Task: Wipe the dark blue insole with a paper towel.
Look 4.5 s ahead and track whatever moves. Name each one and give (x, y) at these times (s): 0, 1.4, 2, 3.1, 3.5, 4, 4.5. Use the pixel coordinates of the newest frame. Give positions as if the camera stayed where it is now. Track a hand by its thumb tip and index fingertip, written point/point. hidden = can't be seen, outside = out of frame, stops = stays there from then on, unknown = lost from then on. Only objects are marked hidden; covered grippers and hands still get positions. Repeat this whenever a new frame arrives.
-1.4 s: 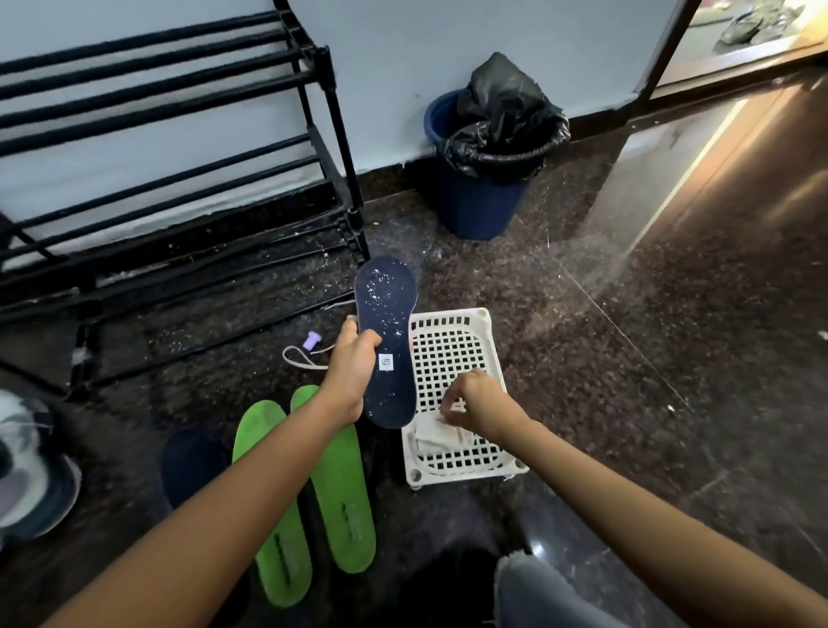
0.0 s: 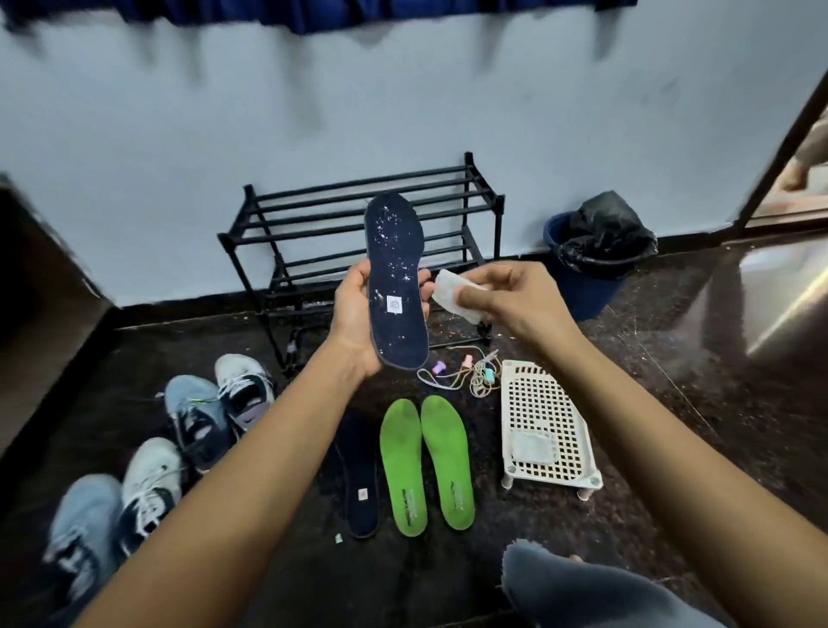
dark blue insole with white specks: (396, 280) (281, 296) (239, 309) (235, 309) (230, 310) (228, 310) (236, 316)
white paper towel: (455, 294) (317, 438) (230, 454) (243, 445) (248, 446) (249, 456) (268, 423)
left hand: (378, 262)/(421, 270) (242, 276)/(327, 268) (181, 302)/(288, 281) (180, 299)/(292, 281) (165, 298)/(283, 276) (158, 301)/(272, 278) (169, 307)/(276, 282)
right hand: (455, 298)/(455, 288) (336, 448)/(305, 438) (245, 459)/(221, 448) (257, 450)/(234, 438) (276, 446)/(245, 443) (275, 457)/(244, 454) (295, 442)/(273, 435)

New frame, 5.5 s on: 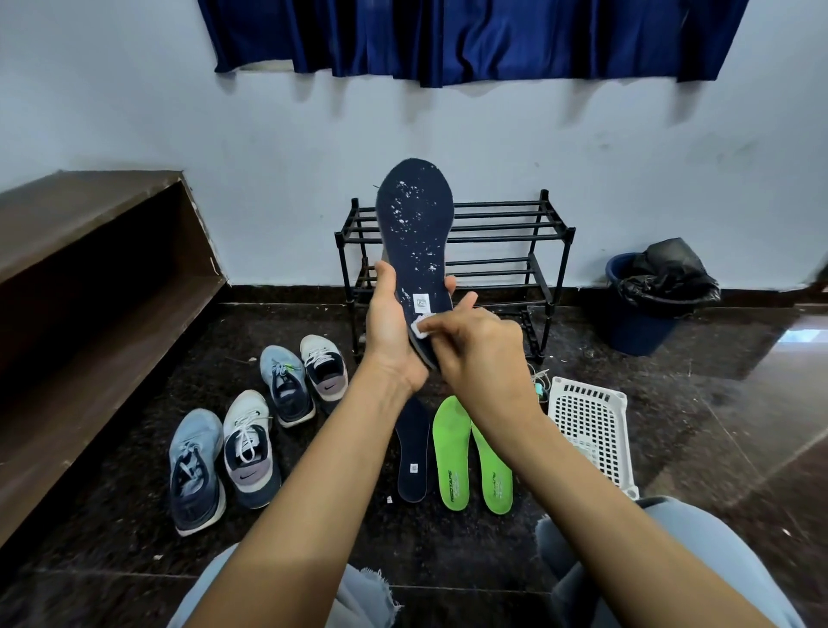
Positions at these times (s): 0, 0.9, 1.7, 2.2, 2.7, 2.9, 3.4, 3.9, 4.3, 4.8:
dark blue insole with white specks: (418, 269) (413, 268) (410, 264) (412, 265) (421, 266) (434, 263) (431, 262) (432, 261) (420, 261) (424, 258)
left hand: (385, 258)/(447, 262) (377, 259)/(442, 261) (380, 258)/(444, 251) (382, 259)/(448, 254) (392, 263)/(454, 260) (401, 269)/(463, 269) (398, 269)/(459, 266) (402, 268)/(464, 265) (395, 260)/(452, 260) (395, 261)/(451, 259)
right hand: (434, 339)/(417, 330) (432, 336)/(418, 327) (427, 339)/(412, 328) (426, 335)/(411, 324) (436, 337)/(419, 324) (436, 318)/(420, 306) (435, 318)/(419, 307) (438, 319)/(424, 306) (428, 332)/(415, 319) (430, 324)/(417, 309)

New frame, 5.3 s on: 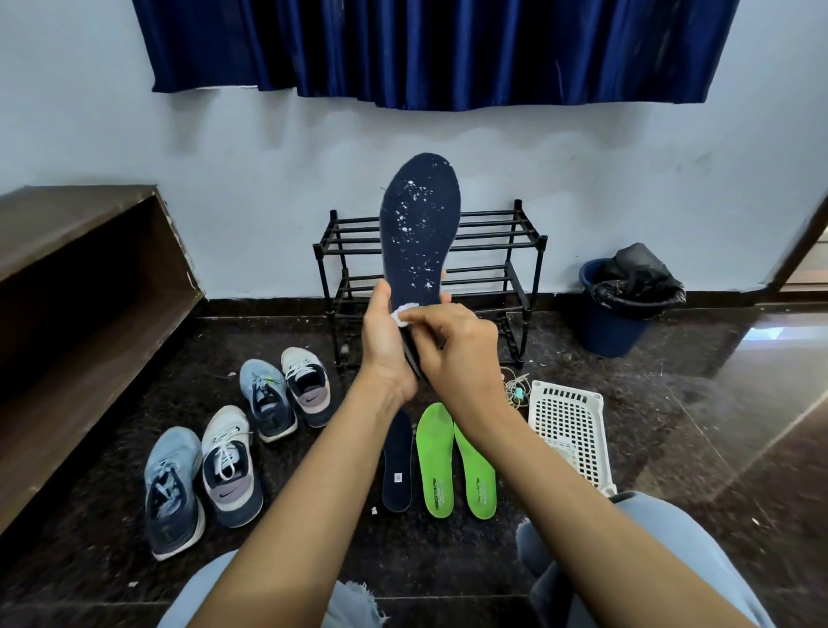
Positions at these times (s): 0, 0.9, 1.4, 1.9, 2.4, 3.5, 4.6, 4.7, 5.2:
dark blue insole with white specks: (414, 272) (383, 267) (384, 267) (409, 264) (407, 273) (380, 267) (404, 280) stops
white paper towel: (401, 316) (393, 340) (398, 340) (415, 306) (413, 307) (404, 339) (409, 311) (409, 310) (404, 318)
left hand: (383, 280)/(440, 281) (354, 264)/(406, 260) (357, 261)/(408, 261) (380, 264)/(437, 271) (378, 268)/(432, 271) (354, 266)/(406, 262) (384, 271)/(434, 284) (388, 269)/(432, 278) (375, 257)/(439, 288)
right hand: (419, 325)/(402, 311) (404, 345)/(390, 335) (410, 342)/(394, 336) (427, 313)/(417, 310) (430, 309)/(419, 308) (418, 342)/(402, 334) (425, 315)/(412, 308) (426, 316)/(410, 309) (420, 312)/(406, 318)

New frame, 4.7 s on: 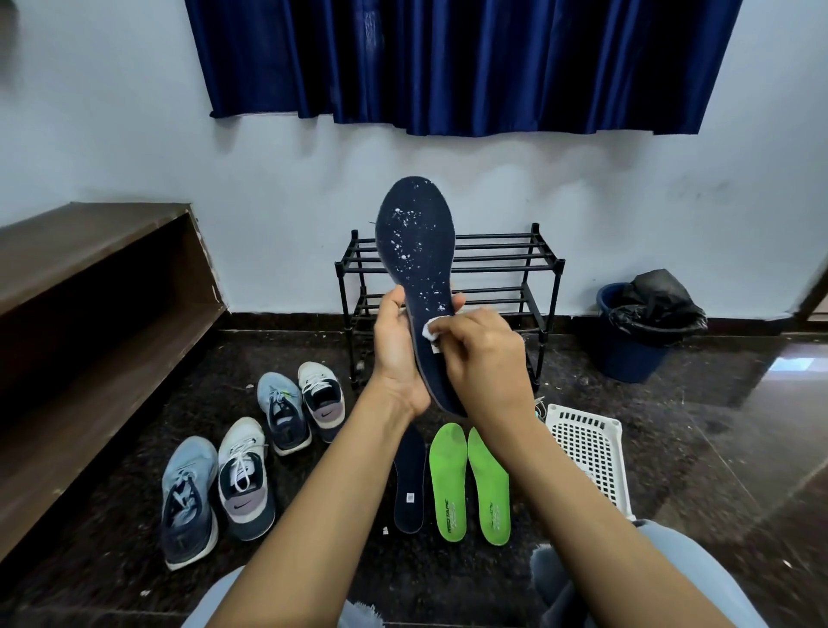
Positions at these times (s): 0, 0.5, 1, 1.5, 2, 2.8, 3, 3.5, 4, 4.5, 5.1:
dark blue insole with white specks: (426, 298) (427, 297) (421, 297) (420, 298) (443, 302) (438, 305) (437, 300) (441, 309) (449, 311) (456, 315) (454, 319)
white paper towel: (431, 329) (426, 337) (424, 347) (426, 352) (441, 325) (440, 355) (438, 350) (443, 351) (449, 337) (455, 334) (447, 342)
left hand: (412, 289)/(454, 299) (400, 278)/(460, 308) (389, 277)/(443, 289) (388, 283)/(446, 289) (410, 291)/(477, 307) (402, 289)/(470, 301) (398, 287)/(462, 298) (400, 289)/(469, 309) (409, 294)/(478, 312) (420, 299)/(488, 316) (421, 300)/(481, 317)
right hand: (447, 335)/(432, 328) (442, 331)/(428, 337) (441, 356)/(426, 353) (444, 363)/(427, 353) (456, 336)/(440, 328) (461, 364)/(443, 357) (458, 357)/(442, 354) (462, 347)/(443, 343) (470, 336)/(451, 337) (473, 336)/(458, 337) (467, 340)/(449, 337)

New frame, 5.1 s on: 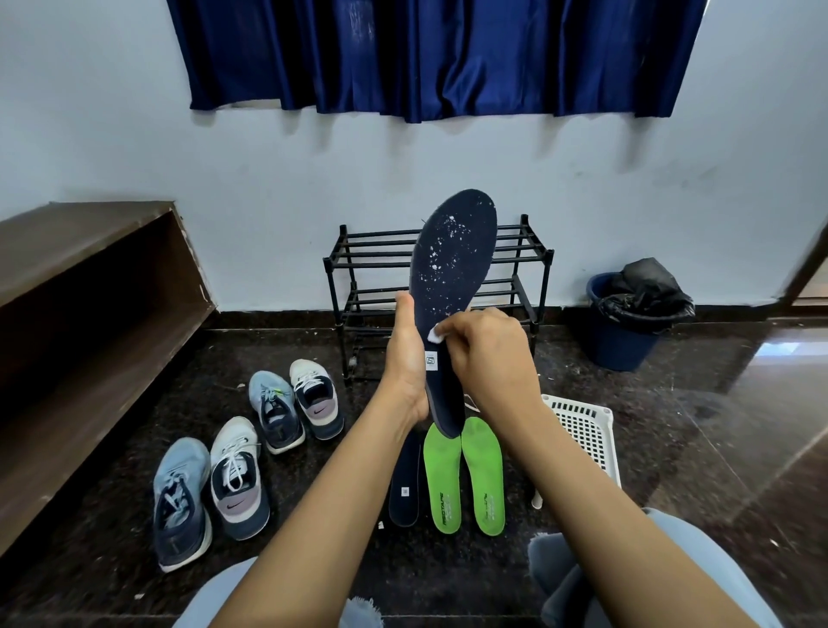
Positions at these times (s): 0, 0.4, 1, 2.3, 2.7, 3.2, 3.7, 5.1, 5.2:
dark blue insole with white specks: (441, 311) (443, 309) (441, 309) (435, 314) (448, 318) (456, 322) (458, 326) (435, 325) (430, 325)
white paper towel: (435, 334) (438, 326) (431, 322) hidden (434, 327) (439, 323) (445, 318) (429, 341) (423, 355)
left hand: (408, 293)/(468, 309) (406, 292)/(463, 306) (406, 292)/(454, 305) (397, 294)/(451, 312) (413, 300)/(463, 315) (424, 300)/(468, 316) (430, 306)/(478, 320) (389, 286)/(446, 301) (385, 286)/(440, 298)
right hand: (454, 332)/(436, 330) (452, 326)/(439, 324) (446, 325)/(434, 324) (431, 345)/(420, 343) (444, 340)/(432, 330) (453, 331)/(441, 323) (457, 323)/(446, 316) (448, 349)/(429, 345) (438, 360)/(421, 363)

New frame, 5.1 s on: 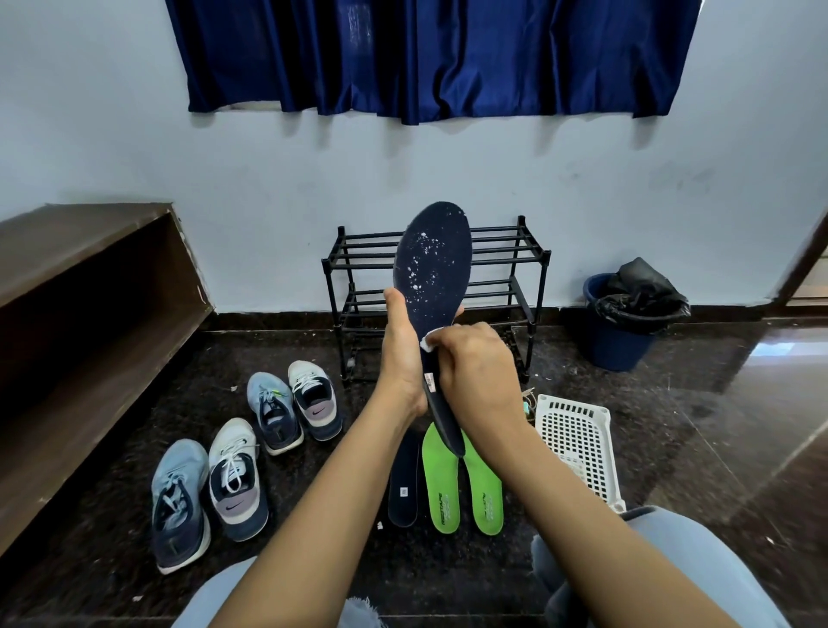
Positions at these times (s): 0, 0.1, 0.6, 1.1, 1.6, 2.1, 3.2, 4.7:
dark blue insole with white specks: (433, 325) (429, 325) (430, 324) (436, 328) (445, 328) (450, 331) (444, 332) (459, 334)
white paper towel: (428, 341) (422, 354) (422, 358) (430, 342) (435, 337) (449, 323) (430, 331) (439, 325)
left hand: (388, 286)/(444, 301) (384, 286)/(439, 298) (390, 286)/(444, 301) (395, 291)/(448, 303) (401, 293)/(453, 305) (409, 291)/(453, 303) (401, 293)/(457, 304) (429, 302)/(476, 310)
right hand: (447, 348)/(428, 344) (437, 359)/(420, 362) (441, 360)/(424, 358) (449, 351)/(431, 344) (451, 344)/(437, 336) (468, 327)/(454, 323) (438, 343)/(424, 342) (452, 328)/(439, 321)

